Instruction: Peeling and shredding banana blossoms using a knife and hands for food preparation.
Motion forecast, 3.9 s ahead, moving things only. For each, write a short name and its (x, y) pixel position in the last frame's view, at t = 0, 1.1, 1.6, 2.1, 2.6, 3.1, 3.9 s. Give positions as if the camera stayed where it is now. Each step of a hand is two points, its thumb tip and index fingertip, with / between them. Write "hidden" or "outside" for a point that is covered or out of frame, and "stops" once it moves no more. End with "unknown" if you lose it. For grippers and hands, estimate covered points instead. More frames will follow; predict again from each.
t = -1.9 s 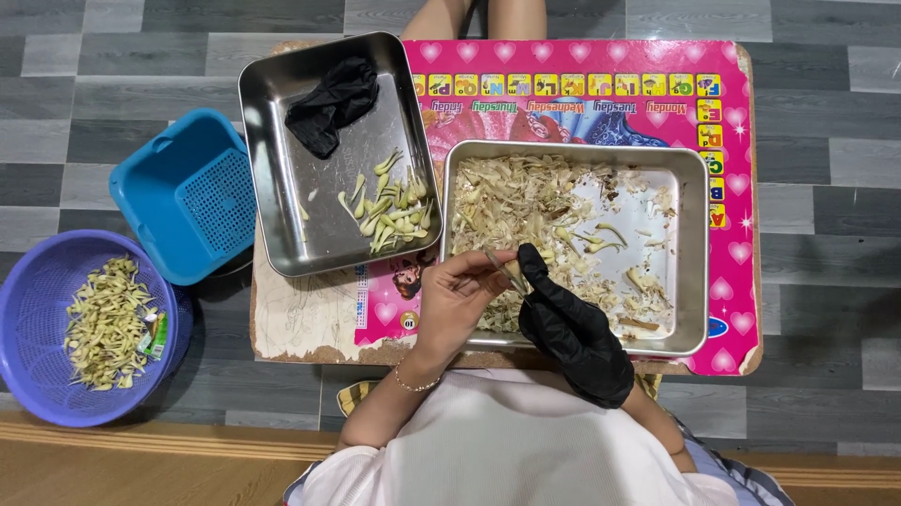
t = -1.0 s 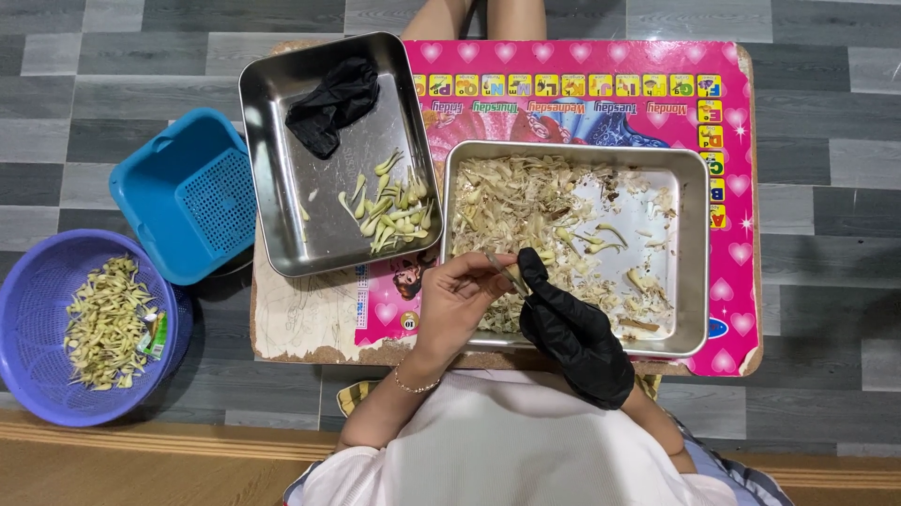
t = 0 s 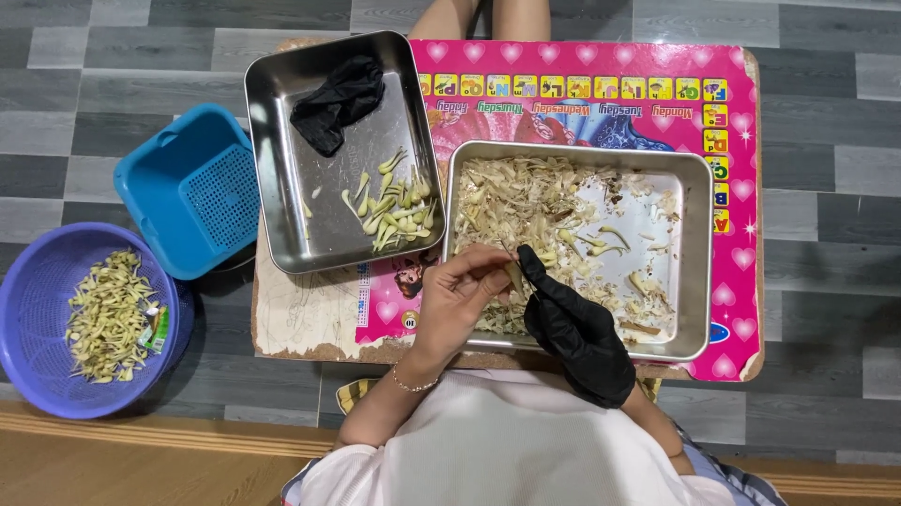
small knife with yellow handle: (521, 284) (521, 285) (515, 291) (514, 294) (508, 286) (518, 284) (513, 311)
pale garlic-like clove: (511, 271) (511, 275) (505, 277) (501, 275) (491, 268) (504, 273) (494, 284)
left hand: (509, 274)/(514, 256) (512, 286)/(512, 259) (515, 293)/(504, 266) (514, 290)/(501, 261) (511, 290)/(498, 268) (508, 278)/(500, 260) (509, 289)/(495, 274)
right hand: (538, 307)/(524, 277) (546, 318)/(524, 265) (534, 320)/(515, 286) (538, 321)/(518, 285) (536, 322)/(516, 285) (540, 309)/(520, 287) (541, 333)/(519, 300)

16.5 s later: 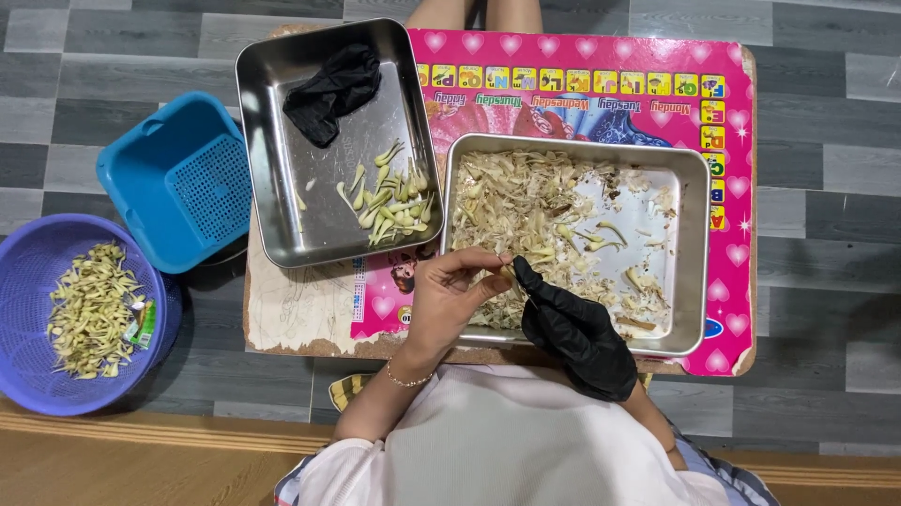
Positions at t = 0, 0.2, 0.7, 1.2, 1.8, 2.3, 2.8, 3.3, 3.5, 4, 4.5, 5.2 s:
right hand: (538, 317)/(524, 284) (539, 318)/(525, 285) (541, 319)/(524, 285) (542, 320)/(522, 285) (542, 321)/(522, 285) (540, 320)/(521, 286) (543, 320)/(526, 286) (543, 319)/(526, 286) (543, 319)/(527, 285) (541, 318)/(526, 283) (541, 313)/(518, 264) (531, 317)/(517, 280)

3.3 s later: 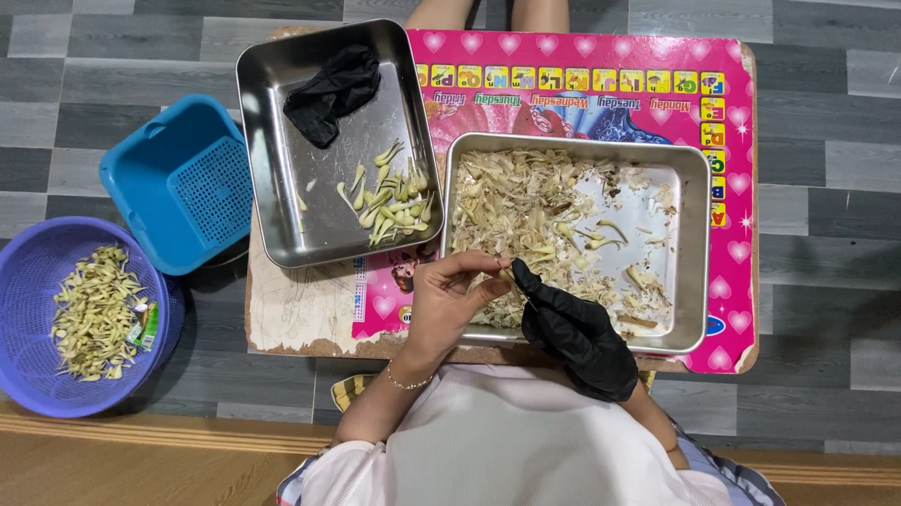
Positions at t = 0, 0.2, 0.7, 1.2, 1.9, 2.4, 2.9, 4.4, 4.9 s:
right hand: (542, 319)/(525, 285) (542, 318)/(525, 285) (540, 318)/(525, 282) (539, 313)/(517, 264) (530, 316)/(516, 280) stops

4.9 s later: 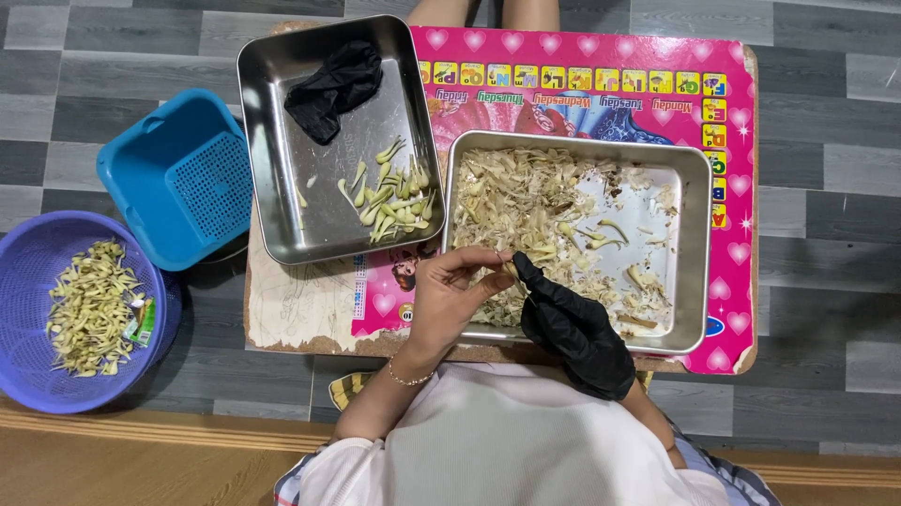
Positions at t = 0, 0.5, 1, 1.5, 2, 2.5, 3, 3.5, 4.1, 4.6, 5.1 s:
small knife with yellow handle: (521, 282) (521, 283) (522, 284) (521, 283) (521, 283) (536, 267) (534, 270) (554, 271) (525, 279) stops
pale garlic-like clove: (510, 267) (510, 267) (511, 269) (510, 267) (510, 267) (506, 255) (506, 256) (497, 245) (499, 243) (499, 246) (500, 251)
left hand: (517, 282)/(506, 259) (519, 283)/(508, 259) (518, 283)/(507, 260) (518, 282)/(507, 259) (519, 283)/(508, 258) (513, 261)/(508, 241) (513, 260)/(505, 239) (503, 252)/(492, 236) (494, 247)/(496, 227) (495, 249)/(497, 226) (498, 255)/(498, 233)
right hand: (532, 316)/(520, 280) (533, 316)/(519, 280) (540, 318)/(523, 273) (536, 314)/(524, 277) (535, 314)/(524, 279) (536, 302)/(525, 256) (538, 301)/(527, 261) (544, 294)/(528, 262) (542, 292)/(524, 262) (535, 297)/(507, 281) (540, 297)/(518, 272)

